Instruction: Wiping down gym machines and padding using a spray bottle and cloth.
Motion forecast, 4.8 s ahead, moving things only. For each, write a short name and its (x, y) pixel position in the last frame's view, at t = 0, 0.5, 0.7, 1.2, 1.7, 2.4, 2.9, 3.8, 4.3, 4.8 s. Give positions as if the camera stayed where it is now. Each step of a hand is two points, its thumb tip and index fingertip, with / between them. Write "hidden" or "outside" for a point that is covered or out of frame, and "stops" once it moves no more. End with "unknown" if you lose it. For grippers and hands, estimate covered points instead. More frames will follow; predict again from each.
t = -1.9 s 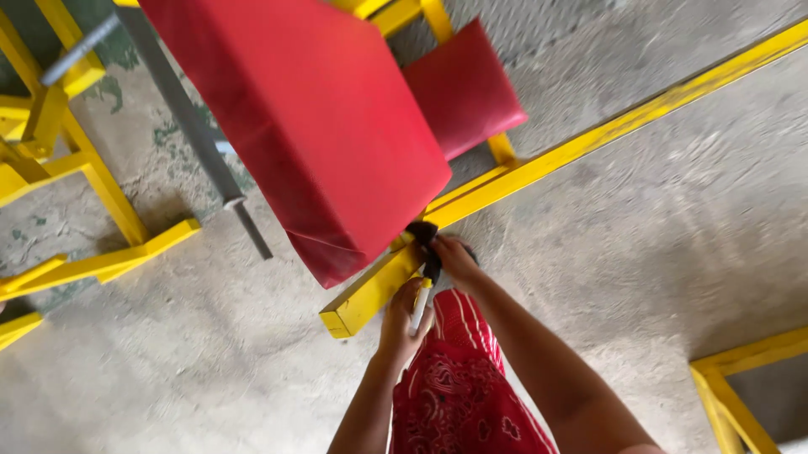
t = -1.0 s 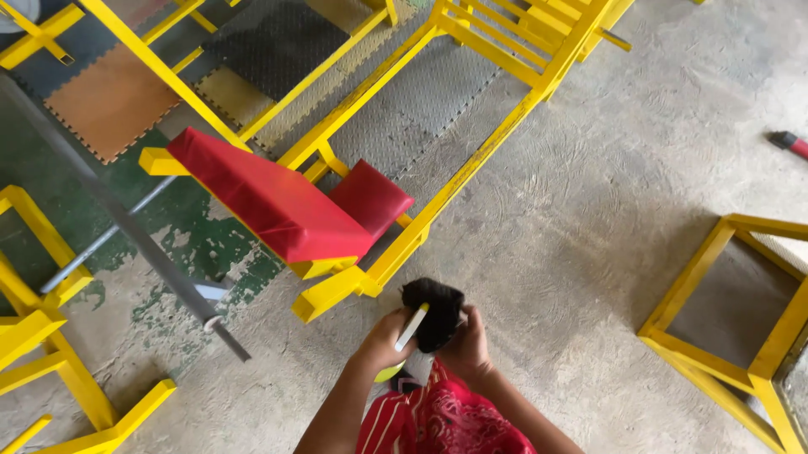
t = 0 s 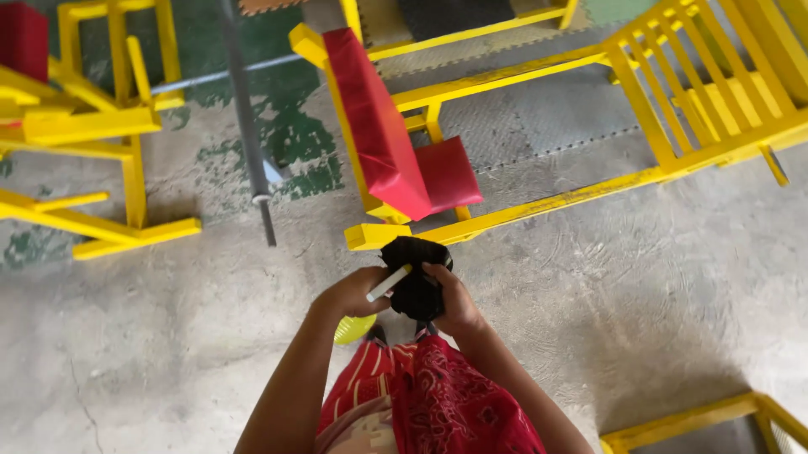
yellow spray bottle with white trigger head: (372, 304) (328, 298) (291, 291) (244, 246) (234, 178) (270, 70) outside outside outside outside
black cloth: (418, 277) (366, 266) (332, 260) (278, 215) (277, 146) (315, 53) outside outside outside outside
left hand: (388, 305)/(398, 286) (346, 297)/(353, 278) (305, 290)/(317, 270) (258, 248)/(273, 232) (249, 177)/(260, 164) (285, 74)/(297, 64) outside outside outside outside
right hand: (429, 262)/(404, 265) (375, 255)/(354, 257) (342, 248)/(323, 249) (288, 198)/(268, 204) (286, 134)/(269, 139) (324, 50)/(311, 50) outside outside outside outside

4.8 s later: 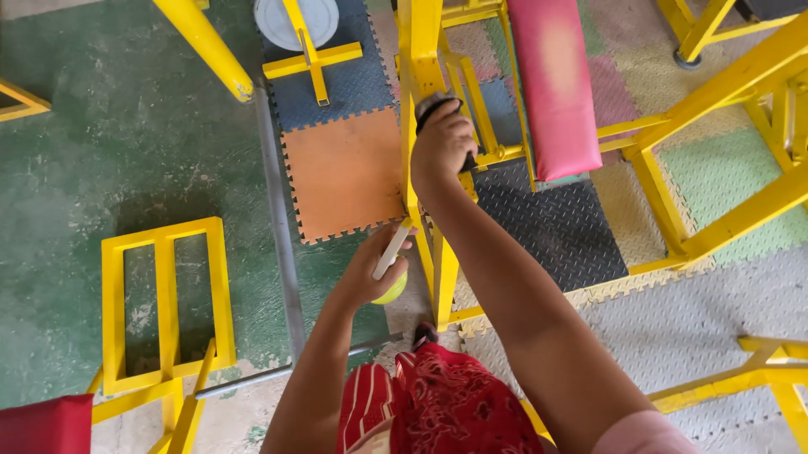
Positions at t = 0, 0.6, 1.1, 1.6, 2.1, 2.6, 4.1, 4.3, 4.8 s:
yellow spray bottle with white trigger head: (389, 267) (379, 265) (393, 244) (412, 260) (436, 299) (447, 310) (422, 320) (415, 308) (386, 309)
black cloth: (442, 124) (435, 94) (462, 223) (479, 222) (503, 336) hidden (452, 338) (447, 336) (421, 348)
left hand: (404, 261)/(413, 229) (391, 256)/(397, 223) (411, 231)/(426, 214) (429, 261)/(451, 256) (447, 312)/(471, 309) (462, 319)/(479, 330) (433, 329)/(451, 332) (429, 319)/(445, 319) (385, 318)/(410, 328)
right hand: (438, 126)/(462, 99) (418, 132)/(418, 89) (447, 275)/(438, 235) (456, 243)/(496, 215) (475, 333)/(516, 324) (473, 332)/(516, 339) (481, 366)/(481, 330) (473, 360)/(483, 332) (415, 383)/(431, 353)

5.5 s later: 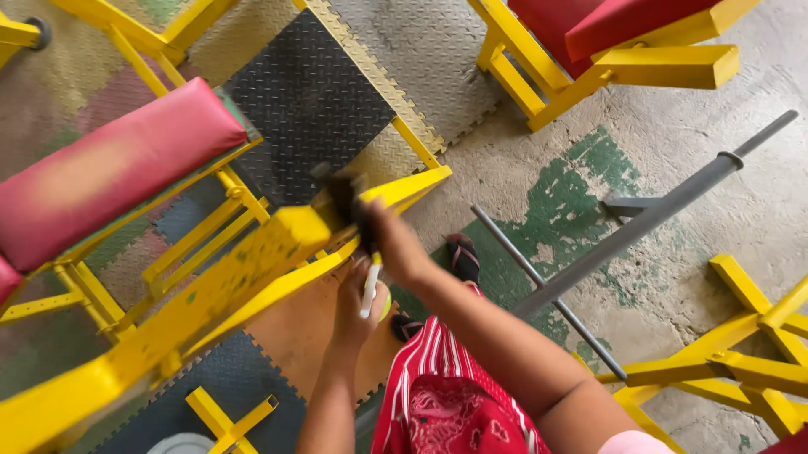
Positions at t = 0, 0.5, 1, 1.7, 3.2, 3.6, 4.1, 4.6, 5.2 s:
yellow spray bottle with white trigger head: (372, 294) (426, 274) (452, 233) (442, 245) outside outside outside outside outside
black cloth: (351, 208) (406, 200) (435, 188) (446, 201) (397, 257) (286, 379) (333, 256) (305, 309) outside
left hand: (379, 283)/(377, 261) (433, 266)/(421, 239) (459, 234)/(457, 214) (449, 244)/(446, 225) outside outside (318, 443)/(304, 426) outside outside
right hand: (382, 203)/(355, 203) (410, 203)/(395, 193) (443, 185)/(437, 185) (449, 189)/(432, 190) (409, 281)/(409, 237) (304, 409)/(256, 383) (338, 294)/(309, 242) (322, 315)/(287, 302) outside

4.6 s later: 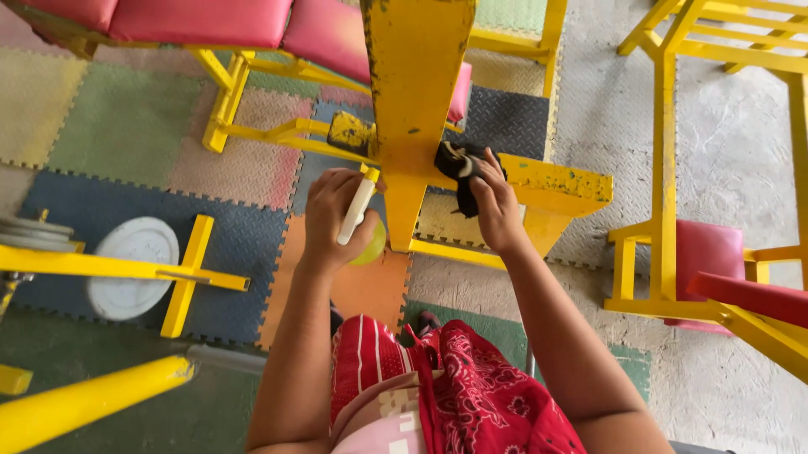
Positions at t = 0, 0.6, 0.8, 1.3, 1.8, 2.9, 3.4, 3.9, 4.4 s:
yellow spray bottle with white trigger head: (362, 223) (340, 186) (341, 174) (337, 153) (341, 156) (333, 153) (334, 155) (342, 157) (342, 233)
black cloth: (467, 173) (466, 19) (448, 142) (450, 25) (379, 123) (409, 19) (476, 125) (455, 163) (402, 232)
left hand: (365, 207)/(377, 187) (351, 178)/(370, 164) (347, 167)/(367, 156) (347, 147)/(362, 136) (353, 149)/(369, 132) (344, 148)/(361, 133) (348, 150)/(365, 133) (355, 152)/(372, 131) (351, 233)/(366, 216)
right hand: (474, 181)/(461, 163) (425, 79)/(468, 11) (420, 163)/(426, 133) (406, 54)/(420, 5) (351, 148)/(372, 119) (366, 48)/(407, 10) (486, 130)/(494, 100) (446, 171)/(455, 159) (418, 249)/(411, 229)

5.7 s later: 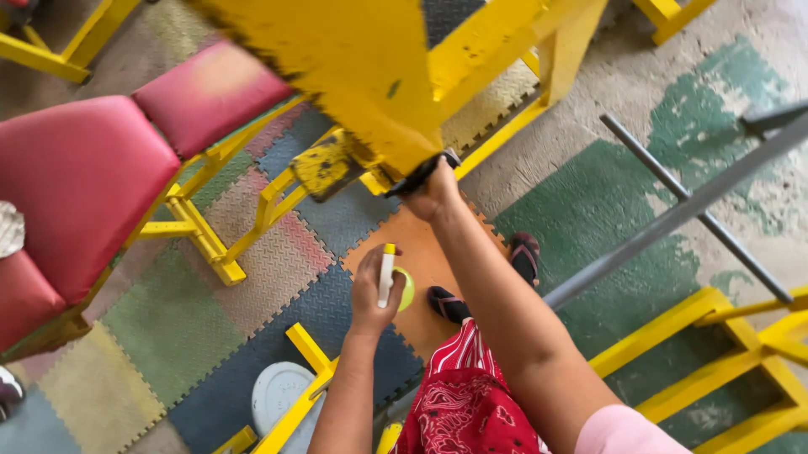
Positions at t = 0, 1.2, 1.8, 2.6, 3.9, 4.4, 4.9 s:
yellow spray bottle with white trigger head: (391, 281) (449, 219) (458, 217) (438, 225) (353, 339) (428, 276) (518, 173)
black cloth: (420, 174) (452, 191) (439, 195) (452, 175) (371, 112) (505, 215) (624, 92)
left hand: (400, 272)/(397, 252) (455, 213)/(455, 200) (463, 215)/(464, 203) (444, 220)/(446, 201) (359, 320)/(363, 286) (457, 272)/(475, 253) (553, 167)/(570, 138)
right hand: (438, 149)/(406, 138) (458, 185)/(438, 184) (444, 193)/(435, 194) (469, 159)/(449, 174) (377, 119)/(352, 103) (546, 206)/(506, 196) (652, 81)/(604, 69)

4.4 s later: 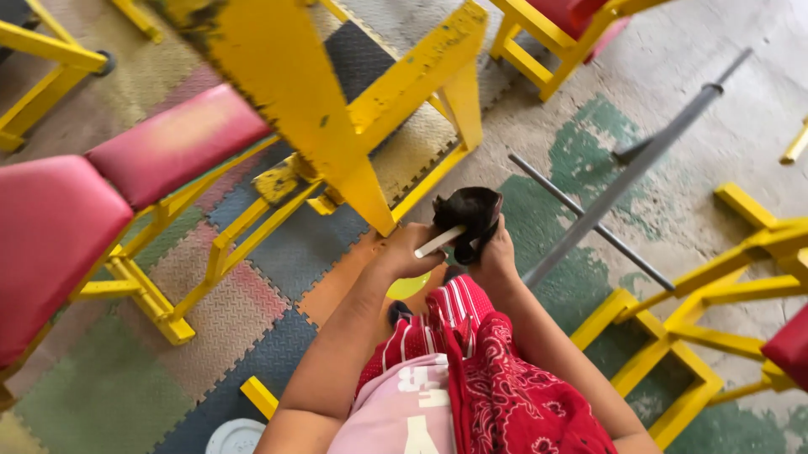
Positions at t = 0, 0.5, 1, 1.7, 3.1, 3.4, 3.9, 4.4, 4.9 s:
yellow spray bottle with white trigger head: (422, 261) (476, 193) (547, 93) (525, 28) outside outside outside outside (383, 33)
black cloth: (470, 218) (527, 145) (584, 42) outside outside outside outside outside outside
left hand: (441, 256)/(452, 245) (496, 189)/(504, 173) (562, 84)/(565, 62) (533, 27)/(525, 14) outside outside outside outside (388, 27)/(370, 27)
right hand: (493, 211)/(470, 207) (538, 139)/(516, 135) (608, 27)/(580, 35) outside outside outside outside outside outside

